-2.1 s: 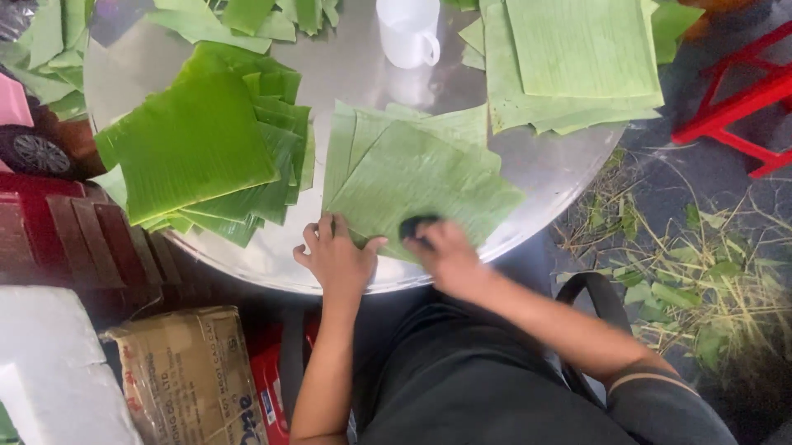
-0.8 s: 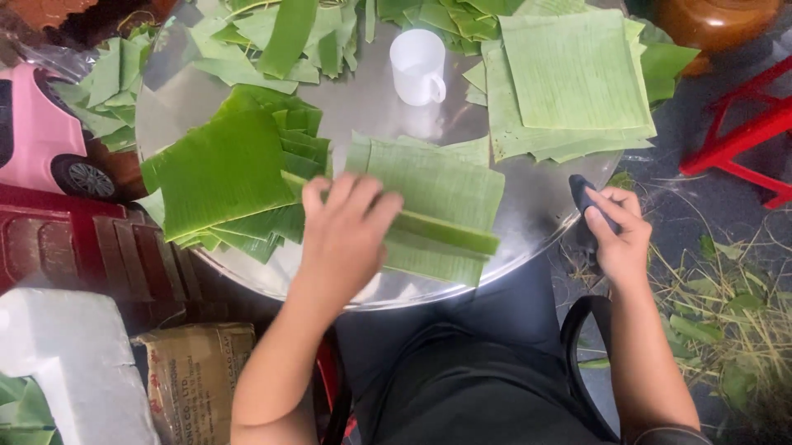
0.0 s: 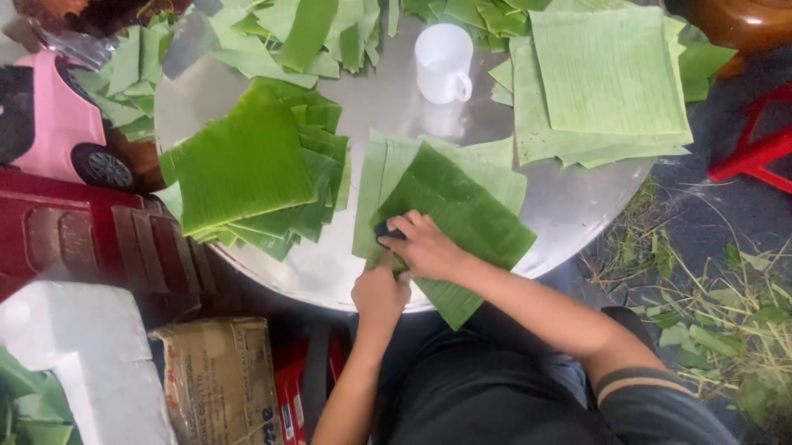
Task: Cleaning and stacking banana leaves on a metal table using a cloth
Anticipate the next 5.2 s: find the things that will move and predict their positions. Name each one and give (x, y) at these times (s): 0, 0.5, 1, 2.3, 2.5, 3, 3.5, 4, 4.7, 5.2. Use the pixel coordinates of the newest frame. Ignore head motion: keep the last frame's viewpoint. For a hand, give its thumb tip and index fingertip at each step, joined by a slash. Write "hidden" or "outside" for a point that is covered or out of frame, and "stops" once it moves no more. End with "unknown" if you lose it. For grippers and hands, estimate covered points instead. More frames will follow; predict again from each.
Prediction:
dark cloth: (389, 231) (380, 211) (391, 224) (529, 211) (536, 208) (534, 205) (523, 194) (483, 201) (361, 224) (363, 219)
square banana leaf piece: (455, 229) (454, 228) (431, 198) (431, 205) (429, 221) (287, 152) (261, 162) stops
square banana leaf piece: (461, 208) (461, 208) (461, 208) (461, 208) (461, 208) (461, 208) (443, 204) (425, 214) (428, 196) (430, 193)
left hand: (411, 272)/(391, 256) (412, 272)/(386, 249) (389, 250)/(371, 222) (418, 260)/(414, 240) (456, 318)/(458, 282) (185, 171)/(204, 181) (392, 288)/(402, 284) (382, 271)/(384, 264) (372, 262)/(359, 245) (367, 258)/(349, 237)
right hand: (391, 265)/(386, 242) (384, 217)/(379, 211) (393, 242)/(385, 232) (524, 228)/(521, 210) (534, 219)/(533, 202) (533, 216)/(534, 199) (522, 205)/(522, 188) (482, 222)/(476, 204) (371, 245)/(358, 239) (374, 255)/(356, 232)

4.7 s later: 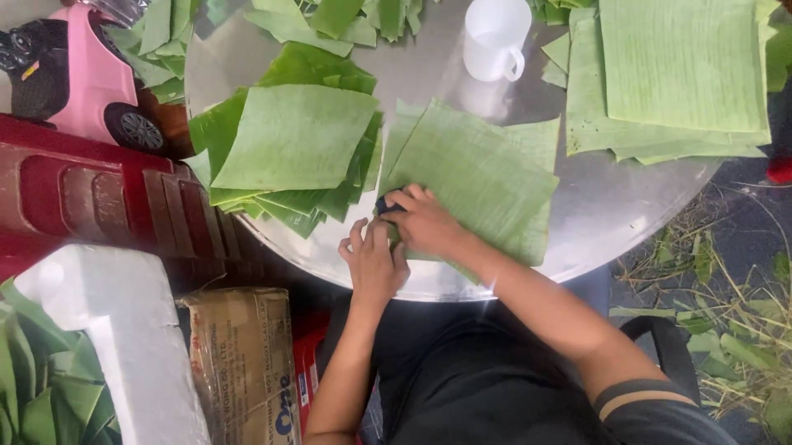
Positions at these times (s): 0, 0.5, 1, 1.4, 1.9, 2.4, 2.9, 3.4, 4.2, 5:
dark cloth: (390, 206) (392, 202) (483, 267) (383, 196) (392, 188) (412, 173) (488, 148) (535, 155) (583, 178) (584, 193)
square banana leaf piece: (468, 185) (470, 180) (469, 189) (472, 191) (467, 192) (466, 191) (460, 195) (460, 196) (461, 194) (469, 156)
left hand: (398, 246)/(386, 228) (394, 242)/(376, 220) (422, 241)/(385, 216) (415, 245)/(383, 220) (420, 242)/(384, 221) (419, 242)/(385, 223) (419, 244)/(385, 224) (414, 246)/(384, 224) (474, 300)/(465, 280) (358, 182)/(360, 178)
right hand: (398, 228)/(385, 221) (401, 239)/(383, 214) (490, 294)/(469, 284) (397, 214)/(380, 203) (399, 198)/(388, 192) (421, 203)/(408, 190) (478, 167)/(472, 156) (523, 186)/(519, 166) (581, 197)/(571, 178) (603, 190)/(603, 186)

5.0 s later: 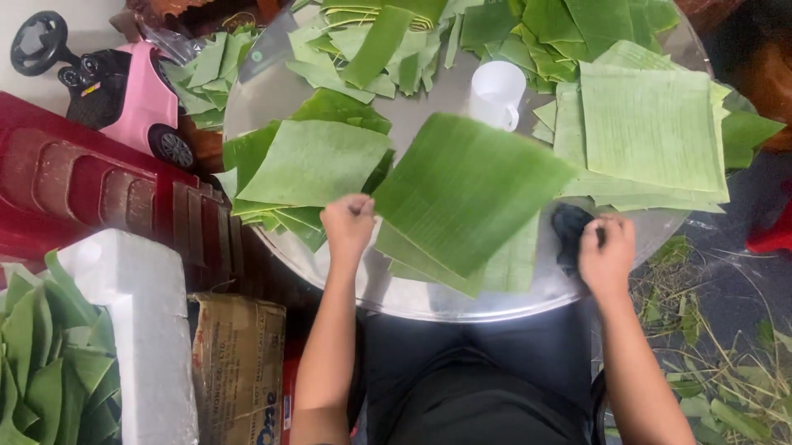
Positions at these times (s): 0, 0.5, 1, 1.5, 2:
dark cloth: (570, 232) (564, 207) (547, 206) (407, 235) (419, 221)
square banana leaf piece: (470, 192) (460, 219) (455, 219) (460, 216) (459, 214)
left hand: (372, 203)/(374, 200) (381, 237)/(381, 233) (389, 250)/(386, 245) (383, 256)/(385, 248) (408, 255)/(384, 244)
right hand: (587, 231)/(586, 227) (554, 220)/(552, 220) (541, 215)/(545, 194) (412, 258)/(397, 246) (423, 234)/(413, 227)

